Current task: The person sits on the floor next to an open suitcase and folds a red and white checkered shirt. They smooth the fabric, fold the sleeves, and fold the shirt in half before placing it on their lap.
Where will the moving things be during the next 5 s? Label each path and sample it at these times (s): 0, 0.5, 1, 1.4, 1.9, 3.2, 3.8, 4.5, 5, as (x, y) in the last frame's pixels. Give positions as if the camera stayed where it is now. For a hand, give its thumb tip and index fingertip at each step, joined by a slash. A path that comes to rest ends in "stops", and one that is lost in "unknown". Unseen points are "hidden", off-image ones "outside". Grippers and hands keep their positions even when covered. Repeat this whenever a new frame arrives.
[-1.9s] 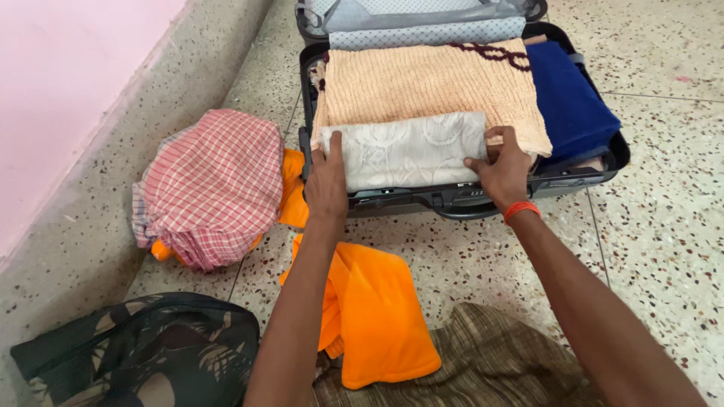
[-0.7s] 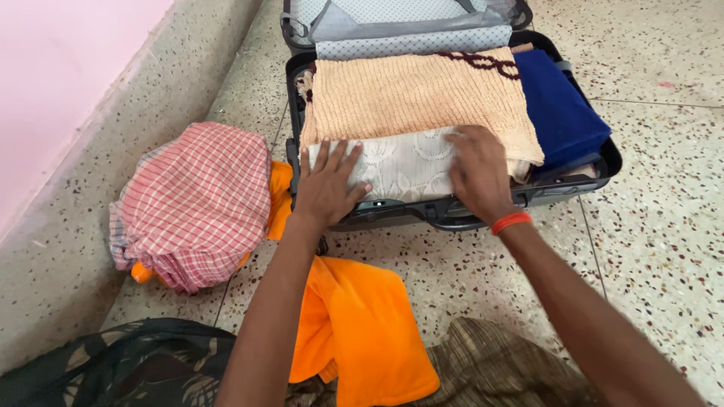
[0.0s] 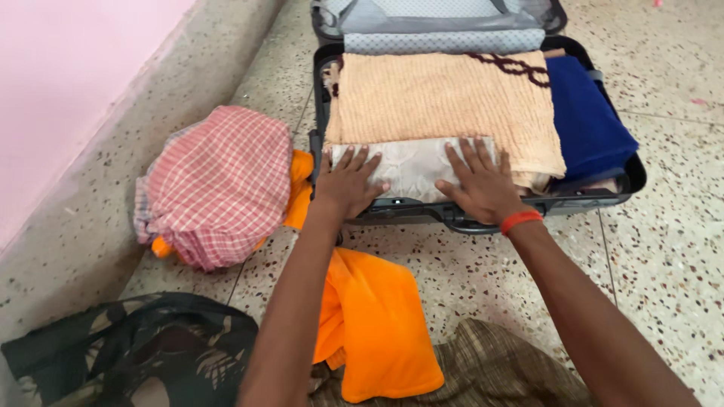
red and white checkered cloth: (217, 185) (208, 172) (219, 262) (395, 381) (366, 392) outside outside outside outside
left hand: (389, 184)/(379, 152) (219, 213)/(215, 194) (231, 295)/(234, 285) outside (344, 378)/(342, 365) (319, 397)/(318, 376) outside outside/(249, 387) outside
right hand: (438, 187)/(450, 146) (446, 176)/(453, 146) (439, 232)/(445, 200) (489, 328)/(488, 301) (443, 376)/(480, 308) outside/(491, 378) (516, 406)/(503, 386) outside outside

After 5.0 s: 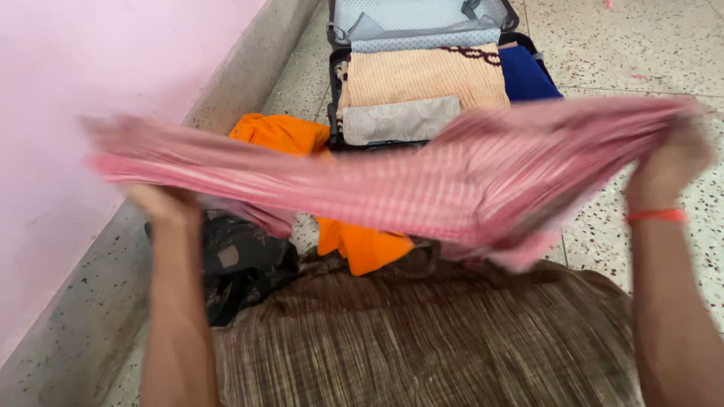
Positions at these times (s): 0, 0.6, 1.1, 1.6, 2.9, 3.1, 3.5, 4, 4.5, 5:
red and white checkered cloth: (419, 187) (373, 243) (385, 241) (372, 244) (356, 256) (372, 245) (362, 249) (362, 243) (341, 244) (340, 241)
left hand: (89, 165)/(119, 118) (278, 244)/(270, 239) (346, 244)/(350, 235) (218, 253)/(224, 252) (357, 317)/(373, 287) (343, 252)/(347, 241) (342, 240)/(328, 228) (309, 252)/(306, 232) (423, 263)/(428, 250) (403, 259)/(403, 247)
right hand: (679, 114)/(658, 118) (476, 244)/(478, 211) (534, 209)/(532, 198) (538, 207)/(538, 198) (485, 260)/(489, 245) (556, 120)/(561, 114) (498, 218)/(504, 207) (523, 212)/(531, 205) (449, 259)/(448, 241) (438, 272)/(429, 261)

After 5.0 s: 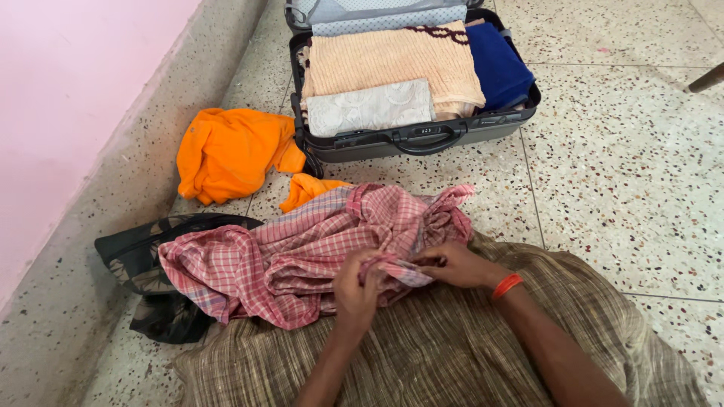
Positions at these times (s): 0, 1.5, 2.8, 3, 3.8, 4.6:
left hand: (382, 266)/(382, 253) (394, 289)/(384, 257) (376, 258)/(381, 246) (400, 270)/(403, 262) (384, 266)/(392, 269) (379, 273)/(370, 264)
right hand: (421, 273)/(411, 261) (443, 230)/(441, 223) (446, 241)/(439, 245) (473, 206)/(462, 218) (423, 273)/(412, 258) (461, 227)/(460, 227)

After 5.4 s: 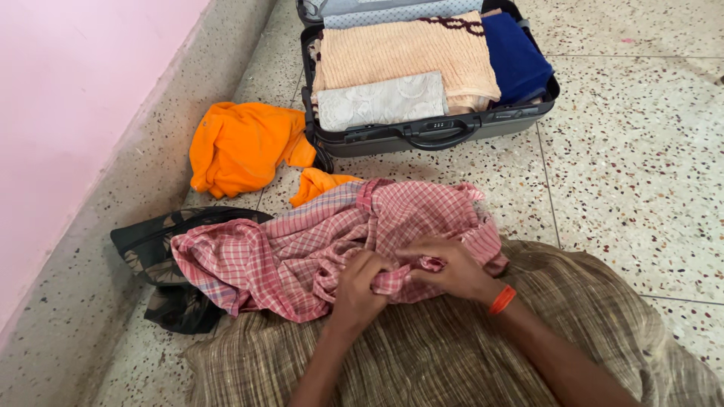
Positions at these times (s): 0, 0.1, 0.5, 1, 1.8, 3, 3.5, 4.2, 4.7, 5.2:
red and white checkered cloth: (339, 244) (340, 244) (341, 239) (354, 240) (353, 243) (343, 239) (341, 241) (380, 241) (401, 236) (397, 235)
left hand: (395, 276)/(387, 267) (400, 275)/(389, 266) (370, 258)/(373, 246) (367, 261)/(361, 255) (331, 252)/(329, 251) (342, 250)/(345, 241) (367, 260)/(371, 251) (360, 255)/(352, 242) (327, 247)/(323, 245) (413, 278)/(404, 269)
right hand: (411, 277)/(399, 256) (412, 273)/(404, 258) (471, 220)/(466, 214) (523, 186)/(527, 179) (525, 197)/(526, 195) (490, 214)/(487, 191) (427, 254)/(416, 243) (459, 233)/(453, 217) (472, 234)/(456, 223) (432, 260)/(429, 259)

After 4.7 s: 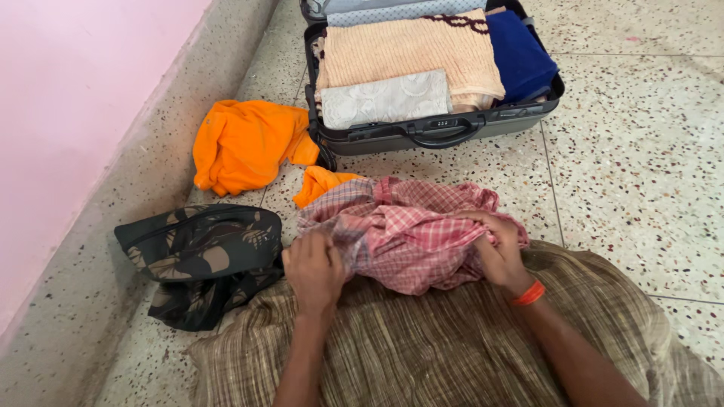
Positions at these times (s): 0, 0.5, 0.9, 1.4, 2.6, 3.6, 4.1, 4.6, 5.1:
red and white checkered cloth: (405, 234) (402, 234) (404, 236) (401, 240) (406, 234) (409, 234) (405, 234) (405, 242) (396, 248)
left hand: (331, 245)/(327, 244) (417, 276)/(408, 267) (366, 260)/(366, 251) (357, 267)/(357, 239) (407, 275)/(410, 262) (390, 272)/(387, 246) (388, 257)/(397, 255) (364, 250)/(370, 240) outside/(7, 234)
right hand: (477, 233)/(461, 221) (436, 259)/(433, 257) (473, 232)/(459, 216) (487, 212)/(481, 202) (417, 282)/(410, 240) (422, 261)/(417, 249) (437, 289)/(411, 261) (466, 222)/(459, 206) (695, 122)/(696, 110)

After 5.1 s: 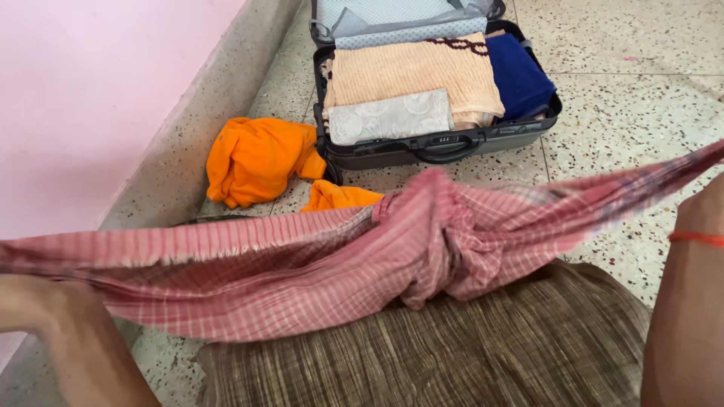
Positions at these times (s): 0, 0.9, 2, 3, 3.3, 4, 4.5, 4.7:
red and white checkered cloth: (396, 251) (382, 253) (420, 178) (429, 230) (427, 234) (398, 269) (428, 271) (417, 209)
left hand: (8, 237)/(32, 237) (419, 268)/(425, 255) (248, 186)/(262, 156) (261, 238)/(258, 239) (100, 232)/(112, 221) (241, 334)/(245, 289) (325, 194)/(315, 180) (229, 141)/(215, 132)
right hand: (683, 132)/(683, 120) (434, 269)/(426, 259) outside/(651, 11) (676, 168)/(672, 163) (717, 163)/(704, 162) (545, 273)/(554, 254) (438, 316)/(460, 323) (558, 60)/(549, 76)

